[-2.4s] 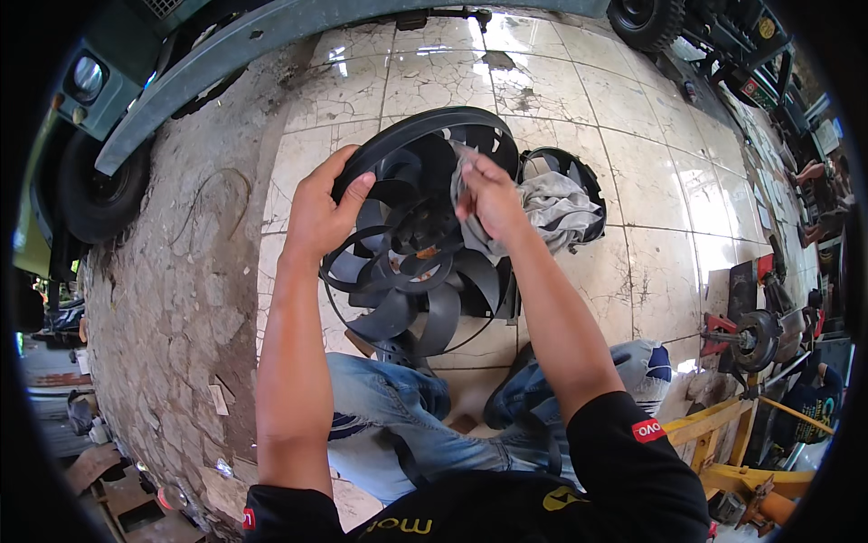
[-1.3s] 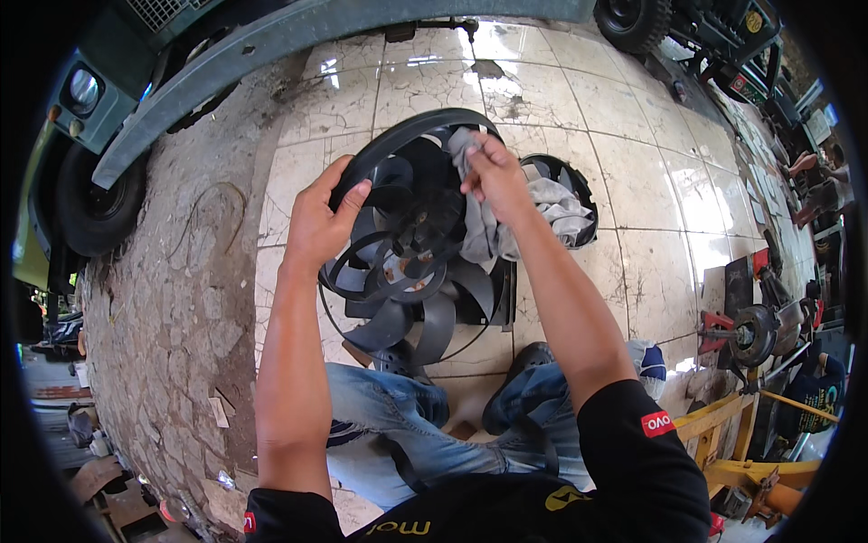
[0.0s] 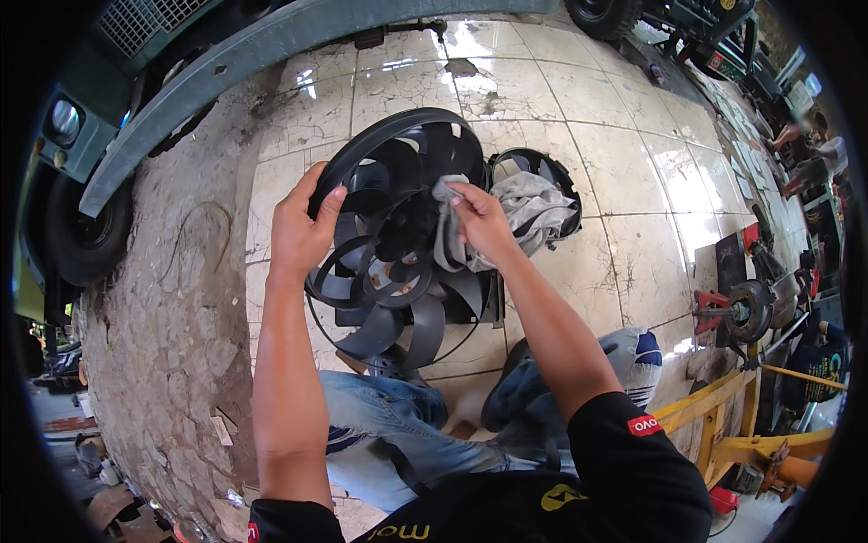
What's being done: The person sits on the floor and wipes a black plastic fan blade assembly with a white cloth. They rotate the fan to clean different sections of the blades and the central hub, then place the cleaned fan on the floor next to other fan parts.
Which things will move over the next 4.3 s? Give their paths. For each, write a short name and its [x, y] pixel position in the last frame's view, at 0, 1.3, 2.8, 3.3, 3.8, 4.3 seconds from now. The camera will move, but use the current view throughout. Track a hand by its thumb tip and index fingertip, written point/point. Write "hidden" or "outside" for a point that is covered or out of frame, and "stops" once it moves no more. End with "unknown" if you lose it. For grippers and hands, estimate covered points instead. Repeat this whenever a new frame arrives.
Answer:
black plastic ringed fan blade: [400, 217] [442, 213] [427, 211] [422, 210] stops
dirty grey rag: [515, 214] [528, 214] [690, 263] [678, 272] stops
white cloth: hidden hidden hidden hidden [628, 121] [585, 177]
left hand: [346, 185]/[330, 164] [395, 192]/[377, 163] [380, 171]/[359, 150] [375, 179]/[357, 157] [345, 191]/[329, 174] [349, 191]/[332, 174]
right hand: [449, 198]/[440, 184] [449, 206]/[442, 190] [746, 188]/[748, 178] [570, 116]/[566, 115] [630, 189]/[610, 190] [606, 182]/[595, 172]

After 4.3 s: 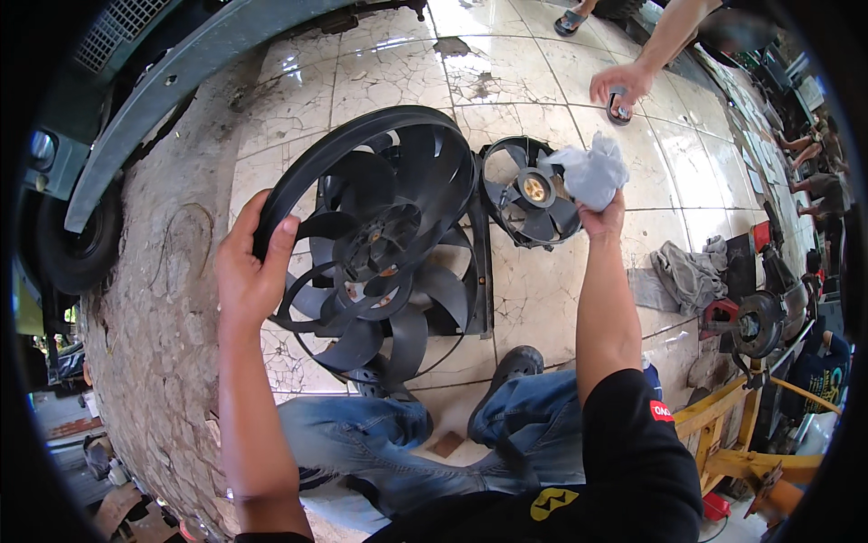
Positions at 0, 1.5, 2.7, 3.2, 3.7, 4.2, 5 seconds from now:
black plastic ringed fan blade: [377, 231] [355, 248] [369, 257] [323, 301] [351, 279] [354, 270] [364, 260]
white cloth: [591, 171] [421, 156] [422, 205] [436, 261] [316, 206] [358, 152] [437, 147]
left hand: [293, 217]/[278, 195] [331, 221]/[307, 194] [279, 220]/[250, 189] [257, 256]/[256, 214] [280, 268]/[278, 225] [277, 270]/[292, 227] [272, 274]/[281, 223]
right hand: [616, 180]/[604, 167] [441, 181]/[421, 130] [379, 210]/[394, 182] [469, 170]/[422, 177] [248, 265]/[233, 233] [278, 195]/[298, 194] [446, 119]/[440, 139]

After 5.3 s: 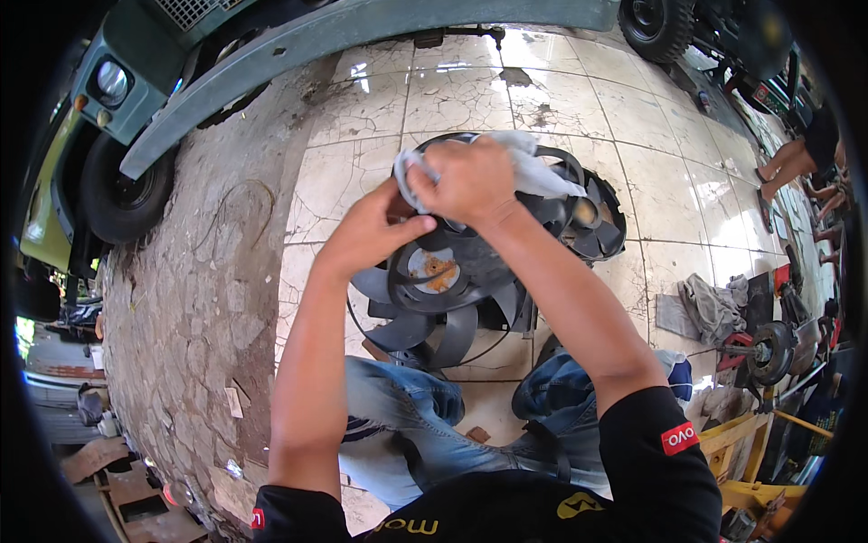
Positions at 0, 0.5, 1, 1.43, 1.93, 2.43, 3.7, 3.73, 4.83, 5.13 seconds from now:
black plastic ringed fan blade: [468, 242] [489, 289] [431, 241] [424, 249] [432, 244] [427, 235] [418, 238] [417, 237] [403, 236] [417, 233]
white cloth: [502, 163] [545, 199] [461, 170] [450, 150] [486, 162] [473, 169] [514, 196] [511, 192] [539, 190] [565, 212]
left hand: [431, 228]/[423, 191] [450, 261]/[451, 214] [424, 221]/[411, 200] [407, 219]/[396, 209] [408, 222]/[395, 215] [406, 213]/[389, 197] [386, 219]/[378, 208] [383, 219]/[374, 208] [360, 200]/[351, 191] [355, 207]/[347, 197]
right hand: [415, 165]/[442, 172] [554, 165]/[550, 183] [421, 161]/[434, 158] [401, 167]/[414, 171] [446, 155]/[451, 154] [475, 153]/[477, 148] [508, 180]/[505, 154] [507, 178]/[504, 154] [561, 170]/[543, 162] [602, 164]/[571, 154]

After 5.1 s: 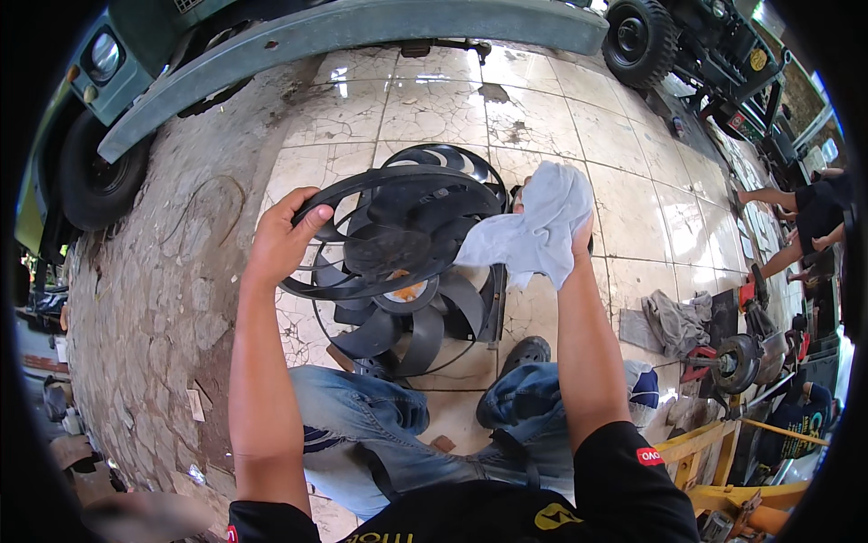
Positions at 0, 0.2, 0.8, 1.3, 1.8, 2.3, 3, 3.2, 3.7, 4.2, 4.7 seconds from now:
black plastic ringed fan blade: [391, 239] [391, 240] [385, 241] [400, 251] [389, 272] [378, 261] [389, 246] [387, 256] [387, 253] stops
white cloth: [536, 227] [510, 185] [468, 189] [447, 196] [510, 227] [386, 204] [367, 231] [386, 206] [392, 211] [413, 226] [394, 258]
left hand: [333, 209]/[324, 199] [345, 208]/[336, 196] [320, 210]/[312, 199] [320, 209]/[317, 191] [359, 199]/[356, 197] [358, 177]/[351, 185] [356, 178]/[348, 185] [359, 180]/[349, 187] [364, 181]/[357, 186] [352, 179]/[346, 185] [365, 182]/[358, 185]
right hand: [574, 182]/[546, 171] [519, 158]/[503, 144] [426, 177]/[422, 157] [448, 188]/[446, 169] [518, 197]/[512, 196] [408, 169]/[416, 165] [377, 216]/[379, 191] [398, 181]/[401, 153] [384, 242]/[364, 216] [431, 239]/[417, 217] [412, 265]/[385, 240]

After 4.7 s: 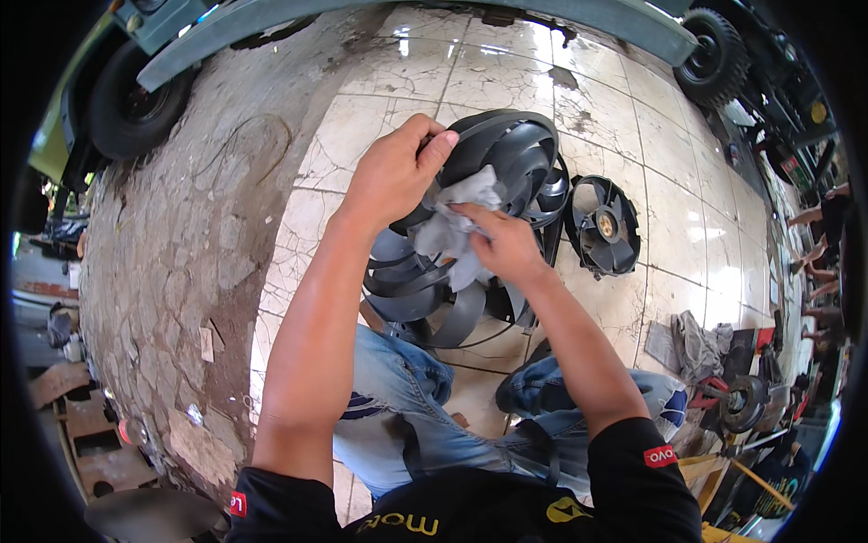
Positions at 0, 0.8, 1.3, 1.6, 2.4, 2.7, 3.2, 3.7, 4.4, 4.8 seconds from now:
black plastic ringed fan blade: [454, 214] [474, 214] [458, 215] [461, 221] [473, 210] [466, 206] [471, 202] [478, 208] stops
white cloth: [457, 224] [465, 261] [503, 213] [481, 249] [482, 221] [508, 243] [478, 186] [484, 204] [518, 189] [510, 194]
left hand: [451, 138]/[437, 140] [486, 151]/[464, 147] [464, 148]/[450, 143] [477, 167]/[462, 157] [463, 153]/[449, 149] [438, 138]/[423, 137] [441, 131]/[428, 127] [454, 139]/[440, 132] [455, 140]/[435, 142] [451, 131]/[429, 133]
right hand: [475, 234]/[451, 203] [463, 238]/[442, 204] [517, 203]/[512, 167] [487, 207]/[475, 188] [490, 210]/[486, 175] [525, 229]/[534, 205] [470, 214]/[479, 186] [499, 206]/[504, 185] [508, 205]/[509, 181] [512, 193]/[518, 178]

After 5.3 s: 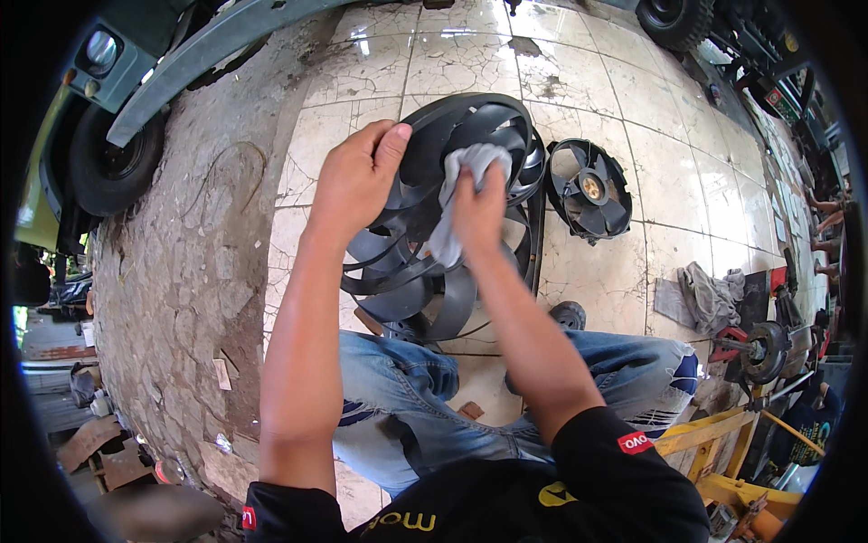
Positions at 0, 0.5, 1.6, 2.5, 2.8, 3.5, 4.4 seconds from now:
black plastic ringed fan blade: [434, 201] [429, 193] [428, 196] [441, 186] [447, 192] [466, 225] [432, 207]
white cloth: [464, 190] [464, 201] [473, 182] [485, 165] [489, 177] [487, 182] [550, 146]
left hand: [401, 125]/[390, 134] [399, 125]/[390, 132] [370, 139]/[376, 153] [399, 153]/[390, 133] [393, 165]/[387, 139] [433, 192]/[446, 143] [387, 163]/[390, 125]
right hand: [456, 177]/[464, 167] [475, 172]/[484, 161] [498, 154]/[497, 146] [515, 118]/[501, 113] [515, 123]/[497, 119] [523, 131]/[508, 129] [549, 146]/[560, 128]

